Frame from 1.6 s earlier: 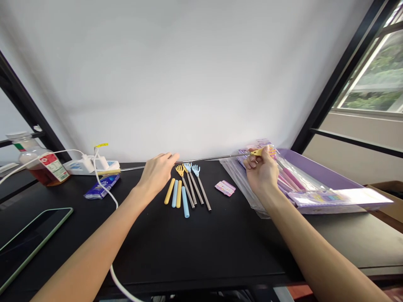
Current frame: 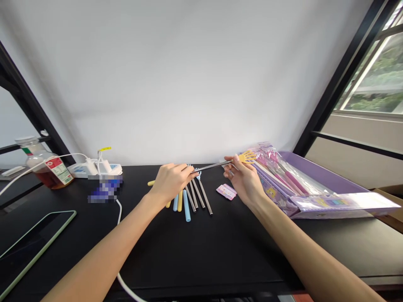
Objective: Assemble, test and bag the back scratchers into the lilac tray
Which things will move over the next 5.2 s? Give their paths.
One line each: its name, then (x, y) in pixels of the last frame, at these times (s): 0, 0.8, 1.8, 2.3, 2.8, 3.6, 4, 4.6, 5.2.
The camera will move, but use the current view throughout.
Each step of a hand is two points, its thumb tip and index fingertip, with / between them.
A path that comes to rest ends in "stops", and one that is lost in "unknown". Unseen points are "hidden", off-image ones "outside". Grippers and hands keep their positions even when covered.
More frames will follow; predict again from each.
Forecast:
yellow telescopic back scratcher: (203, 169) (200, 170) (217, 161) (192, 160) (197, 162) (222, 159) (206, 167) (213, 160) (218, 161)
left hand: (197, 173)/(189, 175) (198, 173)/(199, 169) (174, 162)/(179, 163) (174, 161)/(179, 163) (174, 162)/(175, 167) (177, 163)/(176, 164) (203, 170)/(196, 174) (176, 165)/(180, 166) (180, 164)/(185, 166)
right hand: (233, 154)/(229, 159) (216, 165)/(214, 168) (246, 149)/(244, 158) (270, 144)/(256, 157) (267, 144)/(259, 154) (285, 143)/(269, 151) (219, 159)/(207, 164) (246, 151)/(251, 157) (244, 149)/(245, 158)

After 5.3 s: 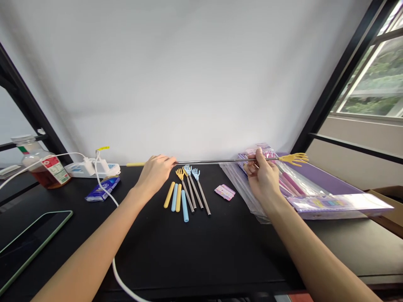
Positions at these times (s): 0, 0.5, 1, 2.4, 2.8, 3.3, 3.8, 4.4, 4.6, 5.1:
yellow telescopic back scratcher: (217, 161) (200, 163) (209, 159) (210, 160) (202, 166) (197, 174) (201, 177) (213, 160) (211, 161) (204, 173)
left hand: (173, 163)/(176, 166) (180, 165)/(197, 162) (167, 159)/(172, 164) (180, 165)/(180, 167) (180, 168)/(183, 165) (197, 176)/(195, 177) (203, 177)/(201, 178) (154, 164)/(156, 165) (151, 164)/(152, 165) (206, 173)/(202, 178)
right hand: (256, 146)/(254, 158) (255, 147)/(252, 157) (285, 147)/(282, 157) (282, 143)/(258, 153) (244, 157)/(247, 155) (213, 170)/(212, 171) (213, 173)/(213, 172) (263, 149)/(268, 158) (277, 152)/(273, 155) (209, 173)/(208, 171)

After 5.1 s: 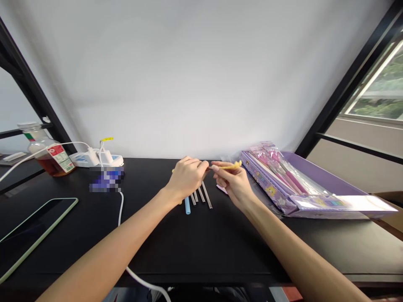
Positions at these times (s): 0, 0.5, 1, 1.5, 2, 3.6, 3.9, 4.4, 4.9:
yellow telescopic back scratcher: (208, 168) (201, 165) (203, 168) (202, 170) (198, 161) (223, 169) (224, 169) (221, 167) (193, 162)
clear plastic sleeve bag: hidden hidden hidden (247, 182) (227, 143) (168, 161) (164, 161) (164, 161) (183, 159)
left hand: (210, 168)/(206, 173) (202, 167)/(200, 169) (204, 169)/(202, 174) (204, 170)/(201, 173) (203, 155)/(203, 166) (191, 163)/(186, 152) (191, 161)/(187, 156) (193, 163)/(189, 159) (198, 163)/(199, 155)
right hand: (213, 167)/(213, 165) (242, 154)/(240, 160) (253, 176)/(247, 172) (253, 176)/(250, 173) (228, 157)/(223, 156) (231, 168)/(235, 171) (230, 168)/(233, 172) (229, 167)/(230, 169) (209, 166)/(214, 165)

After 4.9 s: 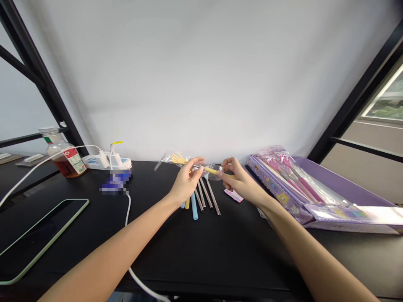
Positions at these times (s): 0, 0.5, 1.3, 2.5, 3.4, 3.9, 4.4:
yellow telescopic back scratcher: (200, 167) (194, 168) (192, 165) (216, 187) (224, 235) stops
clear plastic sleeve bag: (190, 164) (183, 160) (191, 164) (217, 186) (228, 238) stops
small pink label card: (234, 195) (234, 195) (234, 195) (234, 195) (234, 193) (235, 187) (236, 181)
left hand: (205, 167)/(206, 160) (199, 163)/(202, 157) (209, 171)/(208, 165) (218, 217)/(229, 204) (205, 180)/(203, 176) (207, 173)/(205, 171) (204, 180)/(207, 179)
right hand: (216, 171)/(221, 170) (215, 184)/(216, 180) (218, 188)/(217, 182) (223, 163)/(224, 171) (227, 193)/(233, 190) (233, 188)/(238, 183) (235, 182)/(240, 182)

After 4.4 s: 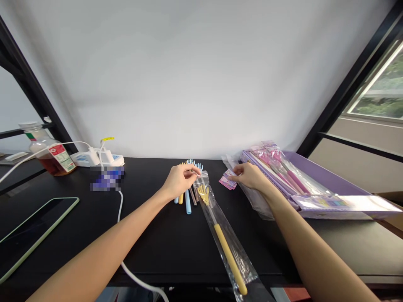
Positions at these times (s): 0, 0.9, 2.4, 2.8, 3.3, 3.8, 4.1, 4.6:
yellow telescopic back scratcher: (218, 229) (221, 233) (222, 239) (221, 237) (221, 238) (220, 221) (227, 213) (222, 191)
clear plastic sleeve bag: (222, 232) (225, 233) (227, 238) (225, 236) (225, 238) (226, 228) (232, 215) (222, 189)
small pink label card: (229, 175) (205, 171) (205, 180) (203, 180) (204, 182) (202, 169) (199, 166) (187, 156)
left hand: (197, 175)/(200, 175) (204, 166)/(205, 168) (206, 177)/(204, 171) (205, 175)/(204, 172) (206, 179)/(205, 171) (200, 166)/(196, 161) (205, 170)/(194, 151) (197, 160)/(187, 143)
right hand: (229, 177)/(234, 177) (214, 170)/(202, 169) (208, 172)/(206, 167) (212, 174)/(208, 175) (211, 179)/(212, 174) (204, 190)/(211, 192) (205, 183)/(212, 184) (212, 183)/(215, 185)

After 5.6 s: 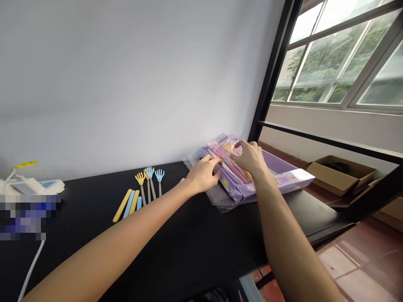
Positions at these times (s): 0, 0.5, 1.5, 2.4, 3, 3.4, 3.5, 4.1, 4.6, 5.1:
small pink label card: (222, 139) (214, 142) stops
blue scratcher claw on metal rod: hidden (160, 195) (154, 180) (179, 166) (182, 162) (173, 162) (172, 163) (162, 172) (153, 167) (160, 183)
light blue handle grip: (139, 203) (139, 203) (139, 203) (151, 228) (137, 184) (133, 187) (135, 187) (135, 189) (128, 182) (133, 186)
left hand: (220, 171)/(223, 165) (141, 174)/(141, 179) (138, 189)/(137, 195) (149, 230)/(154, 229) (144, 186)/(152, 173) (143, 183)/(151, 179) (145, 184)/(151, 180) (145, 186)/(148, 187) (139, 181)/(144, 181) (136, 187)/(141, 185)
right hand: (233, 155)/(235, 147) (173, 171)/(173, 172) (151, 173)/(158, 175) (182, 157)/(183, 156) (186, 153)/(189, 153) (182, 151)/(184, 154) (180, 153)/(182, 155) (164, 169)/(168, 169) (164, 158)/(166, 163) (167, 184)/(174, 189)

